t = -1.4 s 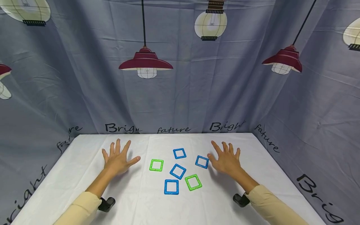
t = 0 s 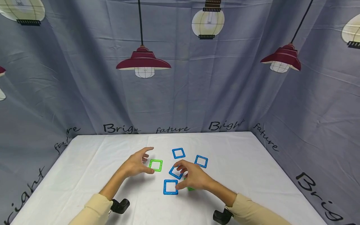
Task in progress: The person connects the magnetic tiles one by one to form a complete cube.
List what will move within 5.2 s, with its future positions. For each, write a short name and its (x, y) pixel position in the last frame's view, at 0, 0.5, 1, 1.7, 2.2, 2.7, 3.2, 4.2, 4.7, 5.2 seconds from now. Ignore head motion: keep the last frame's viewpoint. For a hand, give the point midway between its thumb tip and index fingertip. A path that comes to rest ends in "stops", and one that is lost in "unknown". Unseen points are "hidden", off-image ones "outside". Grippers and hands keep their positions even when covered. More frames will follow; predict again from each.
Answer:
green square magnetic tile: (156, 165) (156, 165) (156, 165) (153, 172) (152, 179) (152, 180) (152, 180) (153, 178) (151, 174) (153, 173)
blue square magnetic tile: (170, 187) (170, 187) (171, 187) (169, 184) (167, 183) (166, 183) (165, 182) (164, 182) (162, 178) (162, 178)
left hand: (158, 161) (157, 165) (157, 166) (154, 173) (154, 180) (154, 181) (154, 181) (156, 173) (155, 167) (158, 167)
right hand: (179, 178) (176, 187) (177, 189) (176, 187) (174, 184) (172, 184) (172, 184) (171, 184) (168, 180) (168, 180)

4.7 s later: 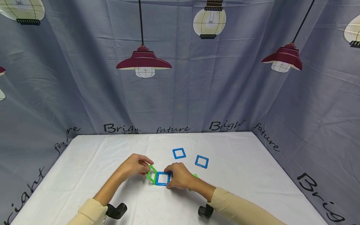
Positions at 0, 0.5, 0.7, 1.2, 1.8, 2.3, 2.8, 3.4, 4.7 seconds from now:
right hand: (169, 180) (169, 180) (169, 180) (169, 180) (169, 180) (169, 180) (174, 170) (183, 165) (181, 168)

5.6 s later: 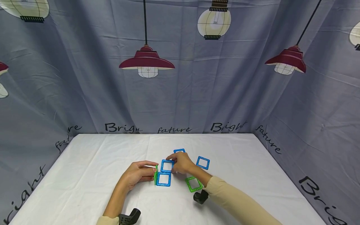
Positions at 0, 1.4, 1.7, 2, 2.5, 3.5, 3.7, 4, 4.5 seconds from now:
right hand: (173, 166) (173, 161) (173, 161) (174, 163) (174, 165) (180, 154) (184, 149) (187, 151) (188, 153)

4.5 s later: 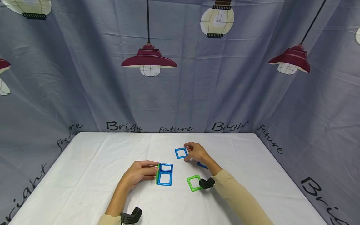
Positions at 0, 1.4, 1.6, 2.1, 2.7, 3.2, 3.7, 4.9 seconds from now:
blue square magnetic tile: (182, 153) (180, 161) (181, 167) (181, 174) (179, 178) (178, 178) (177, 176) (171, 174)
right hand: (189, 153) (187, 162) (188, 167) (187, 176) (186, 180) (185, 180) (182, 176) (176, 173)

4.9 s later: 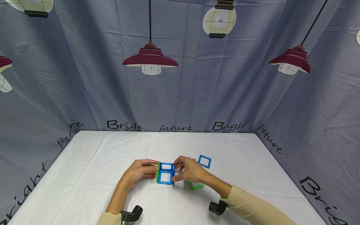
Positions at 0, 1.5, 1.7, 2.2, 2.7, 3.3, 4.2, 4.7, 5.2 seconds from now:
green square magnetic tile: (158, 173) (159, 170) (161, 171) (167, 172) stops
blue square magnetic tile: (165, 178) (167, 172) (168, 171) stops
blue square magnetic tile: (173, 173) (173, 166) (173, 164) (170, 159) stops
green square magnetic tile: (196, 183) (196, 183) (196, 183) (196, 183) (196, 183) (196, 183) (196, 183) (196, 181) (191, 176)
left hand: (164, 165) (162, 164) (162, 164) (164, 166) (165, 159) stops
right hand: (177, 173) (177, 163) (178, 163) (179, 158) (178, 156) (177, 156) (197, 175) (202, 183) (197, 178)

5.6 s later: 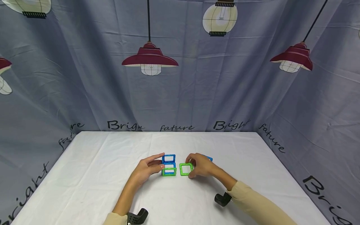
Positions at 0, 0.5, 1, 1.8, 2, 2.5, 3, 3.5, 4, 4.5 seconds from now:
green square magnetic tile: (187, 169) (182, 168) (182, 168) (180, 166) (179, 166) stops
right hand: (192, 171) (188, 170) (187, 169) (187, 164) (186, 163) (184, 163) (181, 162) stops

